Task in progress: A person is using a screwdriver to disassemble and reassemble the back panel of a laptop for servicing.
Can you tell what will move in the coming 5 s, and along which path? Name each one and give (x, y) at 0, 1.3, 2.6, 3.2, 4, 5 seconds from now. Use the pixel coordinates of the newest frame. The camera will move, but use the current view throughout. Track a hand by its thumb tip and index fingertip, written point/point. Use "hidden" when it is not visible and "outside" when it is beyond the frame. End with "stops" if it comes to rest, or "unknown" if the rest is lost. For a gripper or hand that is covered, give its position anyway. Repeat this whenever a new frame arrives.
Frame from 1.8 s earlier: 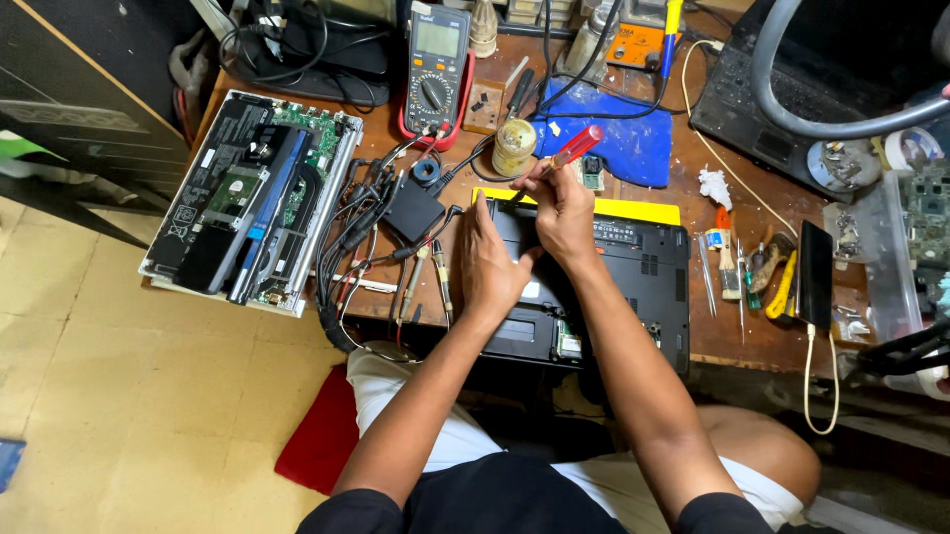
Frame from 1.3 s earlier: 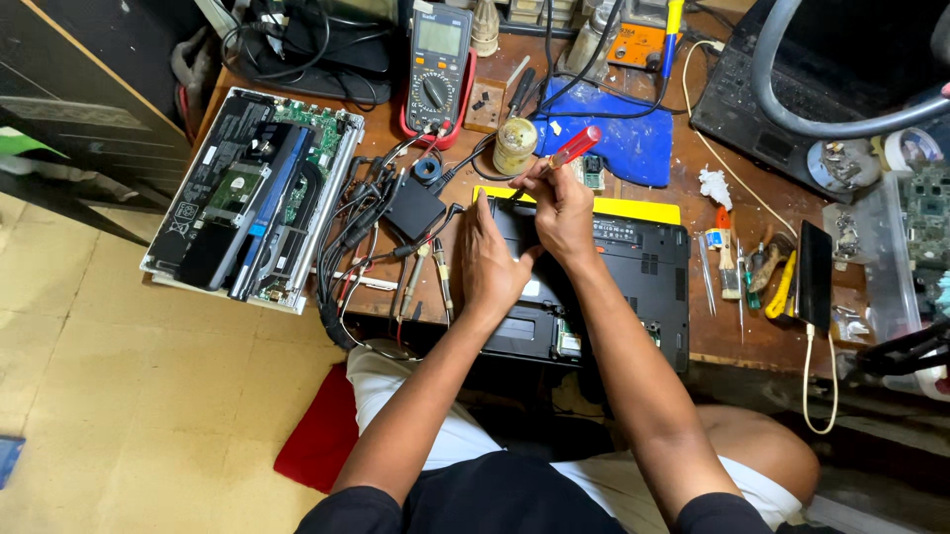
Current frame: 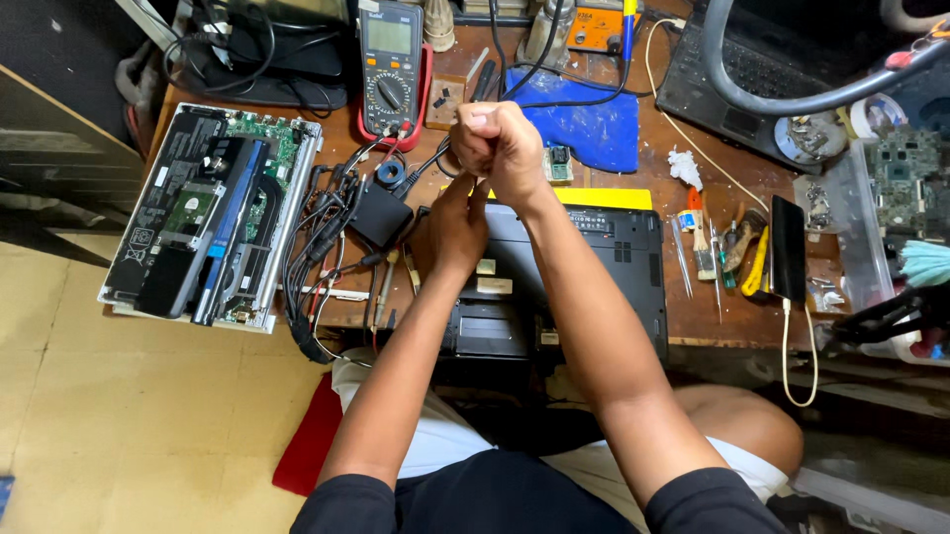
red-handled screwdriver: (478, 156) (490, 150) (473, 141) (486, 156) (558, 147) (484, 152)
left hand: (481, 184)/(484, 182) (486, 181)/(490, 188) (474, 179)/(480, 173) (412, 179)/(431, 158) (456, 185)/(466, 175) (432, 187)/(447, 167)
right hand: (472, 127)/(492, 150) (497, 102)/(477, 110) (452, 160)/(461, 157) (467, 173)/(466, 178) (531, 155)/(523, 147) (467, 172)/(458, 176)

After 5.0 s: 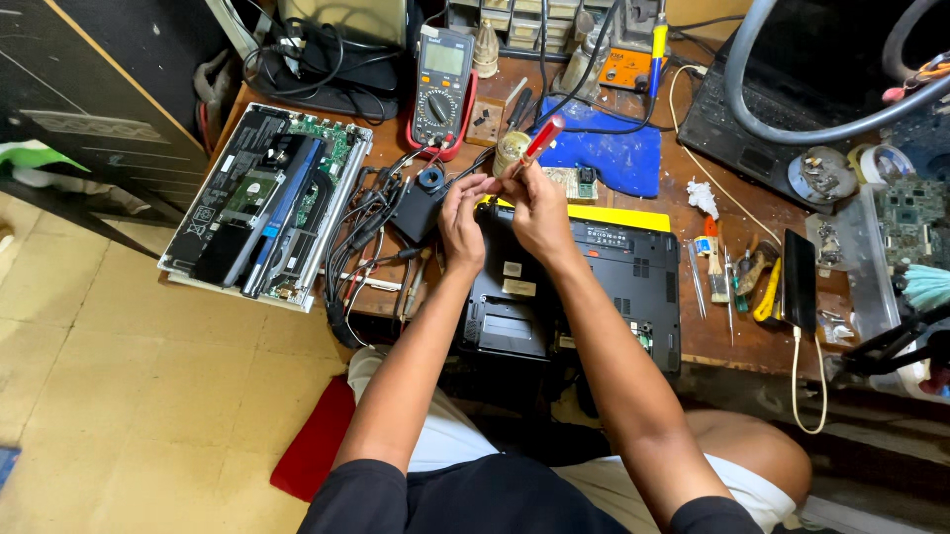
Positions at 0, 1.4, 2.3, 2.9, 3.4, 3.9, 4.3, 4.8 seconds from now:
red-handled screwdriver: (522, 162) (490, 162) (500, 159) (497, 155) (489, 155) (498, 154) (497, 156) (498, 163)
left hand: (471, 192)/(486, 175) (490, 193)/(501, 183) (493, 192)/(503, 185) (489, 194)/(497, 189) (493, 183)/(496, 180) (467, 192)/(480, 175) (466, 187)/(483, 183) (462, 184)/(480, 179)
right hand: (506, 178)/(498, 181) (490, 126)/(479, 147) (531, 106)/(480, 131) (480, 177)/(492, 175) (481, 174)/(478, 171) (488, 174)/(474, 162) (473, 180)/(473, 175) (474, 185)/(470, 170)

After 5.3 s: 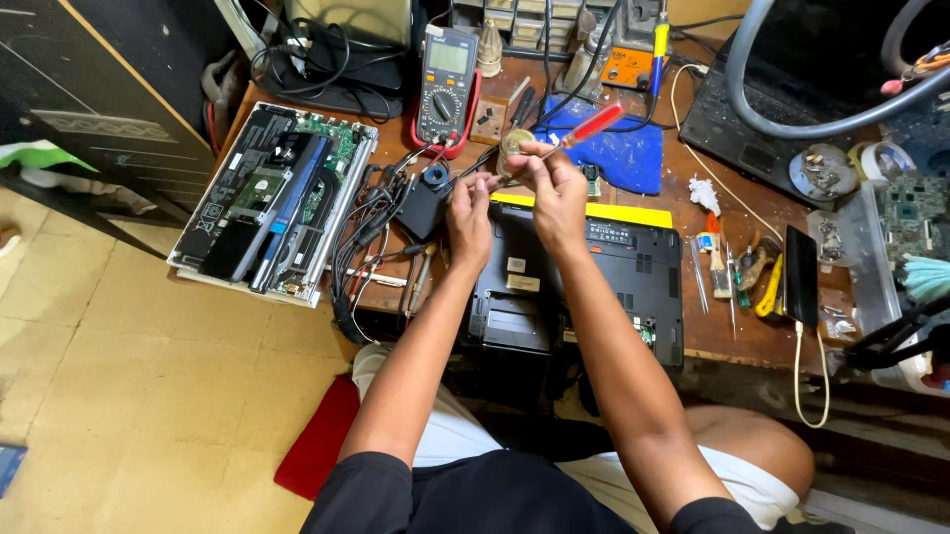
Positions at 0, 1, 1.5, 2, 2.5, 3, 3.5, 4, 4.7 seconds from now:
red-handled screwdriver: (557, 148) (536, 155) (495, 155) (494, 152) (493, 149) (511, 145) (497, 157) (492, 160) (498, 147)
left hand: (479, 179)/(491, 176) (478, 177)/(503, 173) (489, 190)/(494, 167) (496, 192)/(502, 204) (495, 192)/(503, 181) (486, 196)/(497, 197) (494, 186)/(497, 180) (460, 173)/(486, 166) (461, 175)/(486, 177)
right hand: (535, 159)/(520, 144) (515, 166)/(499, 161) (483, 171)/(480, 173) (504, 111)/(499, 133) (515, 116)/(480, 125) (521, 125)/(508, 122) (488, 164)/(496, 167) (485, 175)/(489, 171) (484, 169)/(478, 159)

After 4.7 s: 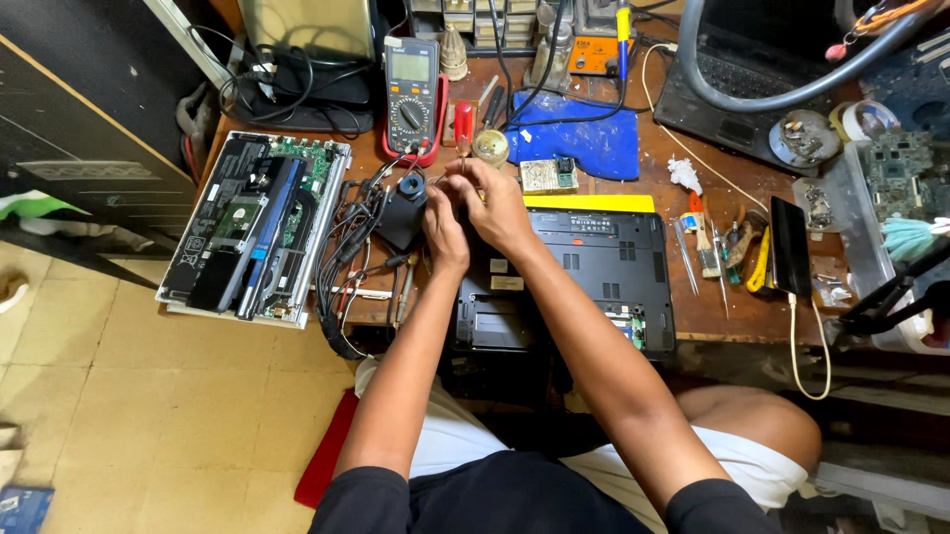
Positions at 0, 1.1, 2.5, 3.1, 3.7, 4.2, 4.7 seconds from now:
red-handled screwdriver: (463, 154) (570, 158) (731, 216) (689, 214) (677, 187) (663, 182) (649, 192)
left hand: (432, 185)/(460, 184) (474, 184)/(488, 194) (479, 228)/(464, 236) (491, 234)/(463, 235) (585, 225)/(595, 215) stops
right hand: (452, 178)/(445, 169) (543, 167)/(533, 158) (684, 243)/(698, 241) (676, 237)/(672, 244) (644, 198)/(650, 192) (633, 198)/(635, 194) (626, 198)/(626, 197)

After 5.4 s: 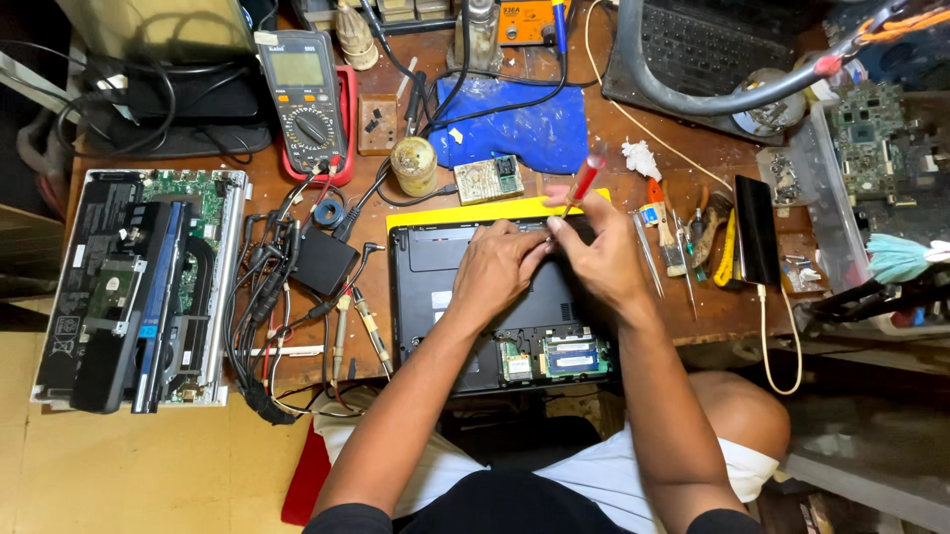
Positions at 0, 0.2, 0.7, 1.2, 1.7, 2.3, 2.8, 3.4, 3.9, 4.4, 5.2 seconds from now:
red-handled screwdriver: (572, 203) (584, 210) (585, 197) (585, 215) (579, 208) (568, 219) (586, 206) (573, 203) (618, 203) (663, 219) (648, 221)
left hand: (548, 249)/(551, 242) (548, 246)/(553, 239) (547, 249)/(553, 228) (543, 248)/(546, 227) (540, 252)/(546, 228) (543, 261)/(545, 239) (542, 268)/(541, 236) (548, 275)/(537, 235) (548, 274)/(540, 236) (535, 248)/(537, 248) (528, 255)/(544, 239)
right hand: (553, 220)/(547, 202) (623, 172)/(589, 180) (614, 155)/(597, 184) (636, 157)/(588, 188) (629, 153)/(584, 182) (536, 218)/(556, 190) (553, 221)/(561, 206) (554, 221)/(539, 223) (594, 215)/(575, 209) (634, 219)/(626, 209) (619, 229)/(609, 209)

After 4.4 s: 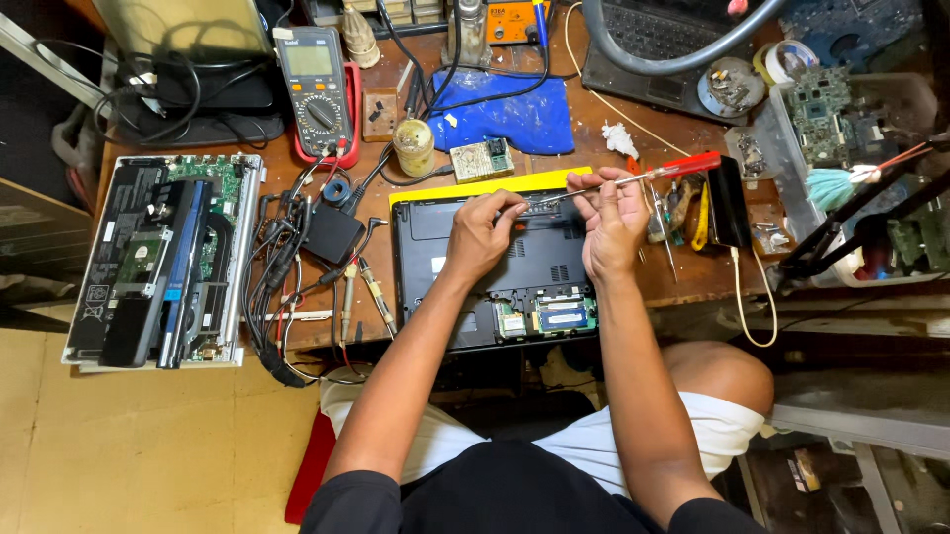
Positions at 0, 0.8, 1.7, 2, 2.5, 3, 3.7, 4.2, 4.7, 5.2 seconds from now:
red-handled screwdriver: (638, 177) (625, 178) (602, 286) (591, 287) (586, 284) (587, 285) (531, 290) (524, 271) (521, 269) (579, 242)
left hand: (525, 206)/(528, 207) (520, 210)/(533, 195) (533, 244)/(534, 236) (534, 246)/(533, 227) (532, 250)/(535, 229) (531, 251)/(536, 231) (486, 229)/(509, 215) (473, 229)/(496, 211) (472, 226)/(493, 209) (445, 226)/(461, 203)
right hand: (613, 177)/(605, 170) (599, 185)/(590, 171) (594, 317)/(600, 302) (593, 309)/(596, 303) (594, 307)/(599, 306) (596, 309)/(602, 306) (523, 314)/(533, 308) (508, 309)/(521, 306) (515, 306)/(524, 314) (577, 265)/(567, 271)

